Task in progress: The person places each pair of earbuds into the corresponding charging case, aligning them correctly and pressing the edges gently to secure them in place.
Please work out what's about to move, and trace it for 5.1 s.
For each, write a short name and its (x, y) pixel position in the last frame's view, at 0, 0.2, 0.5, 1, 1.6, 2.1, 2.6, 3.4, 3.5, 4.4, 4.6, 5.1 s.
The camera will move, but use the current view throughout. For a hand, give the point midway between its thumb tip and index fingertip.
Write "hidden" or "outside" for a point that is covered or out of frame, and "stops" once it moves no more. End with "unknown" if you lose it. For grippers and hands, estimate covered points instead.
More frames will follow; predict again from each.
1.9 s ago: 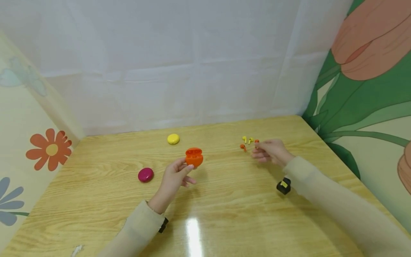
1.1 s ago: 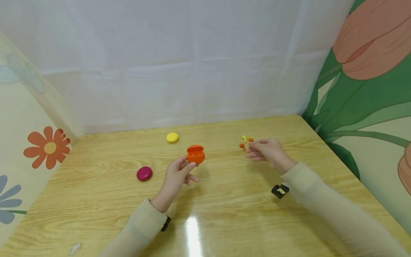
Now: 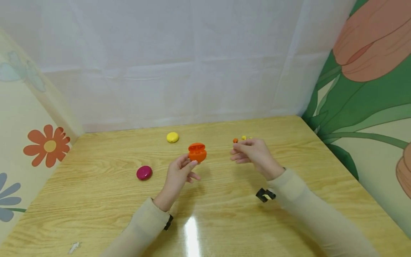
orange earbud: (236, 141) (232, 141) (227, 142) (222, 143) (215, 144) (211, 142) (207, 143) (203, 148) (203, 148) stops
right hand: (237, 147) (234, 147) (229, 148) (223, 149) (216, 150) (212, 149) (207, 151) (216, 146) (221, 144) (238, 144) (240, 145) (244, 146)

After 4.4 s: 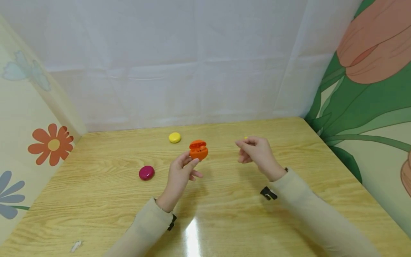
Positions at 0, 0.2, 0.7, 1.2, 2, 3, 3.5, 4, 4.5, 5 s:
right hand: (240, 145) (243, 146) (247, 148) (250, 147) (252, 147) (253, 147) (253, 147) (253, 147) (251, 149) (249, 148)

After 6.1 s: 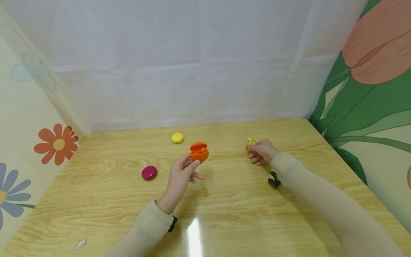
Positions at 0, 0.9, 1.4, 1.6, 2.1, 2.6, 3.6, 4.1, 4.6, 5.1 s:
orange earbud: (247, 147) (247, 145) (245, 145) (244, 145) (238, 146) (235, 145) (219, 145) (211, 145) (205, 147) (202, 150)
right hand: (251, 152) (253, 149) (251, 150) (249, 149) (244, 150) (240, 149) (222, 150) (214, 149) (207, 153) (206, 156)

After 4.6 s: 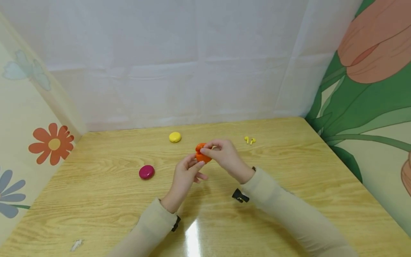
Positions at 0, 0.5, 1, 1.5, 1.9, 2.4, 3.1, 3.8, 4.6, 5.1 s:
orange charging case: (203, 153) (202, 153) (201, 153) (201, 153) (202, 154) (201, 154) (203, 152) (199, 153) (184, 152) (173, 150)
left hand: (206, 158) (204, 158) (204, 158) (204, 159) (205, 158) (204, 158) (203, 157) (201, 157) (185, 157) (170, 151)
right hand: (204, 152) (204, 154) (204, 155) (204, 153) (202, 151) (204, 152) (210, 143) (207, 144) (191, 151) (179, 150)

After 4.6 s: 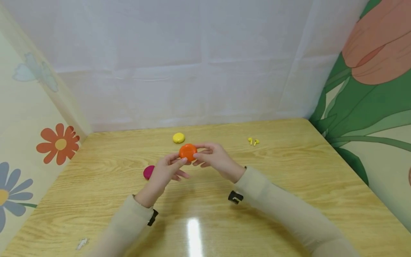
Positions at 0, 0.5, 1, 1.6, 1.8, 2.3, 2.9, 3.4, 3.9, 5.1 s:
orange charging case: (188, 153) (177, 150) (167, 149) (160, 148) (159, 148) (158, 149) (156, 151) (156, 152) (154, 155) (156, 158)
left hand: (189, 157) (174, 152) (165, 149) (159, 149) (158, 149) (156, 150) (155, 152) (155, 154) (153, 158) (151, 161)
right hand: (195, 152) (183, 150) (173, 149) (166, 148) (164, 148) (162, 149) (161, 152) (161, 153) (160, 156) (163, 157)

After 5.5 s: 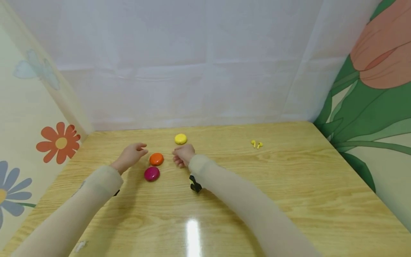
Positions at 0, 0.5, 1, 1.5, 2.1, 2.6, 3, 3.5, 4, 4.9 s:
yellow charging case: (181, 139) (181, 139) (181, 139) (181, 139) (181, 138) (182, 139) (183, 139) (185, 139) (188, 139) (194, 142)
left hand: (149, 149) (158, 140) (168, 138) (176, 140) (176, 139) (180, 141) (182, 141) (183, 140) (186, 140) (195, 146)
right hand: (175, 153) (184, 147) (187, 143) (189, 140) (188, 138) (187, 139) (187, 139) (190, 138) (194, 138) (201, 142)

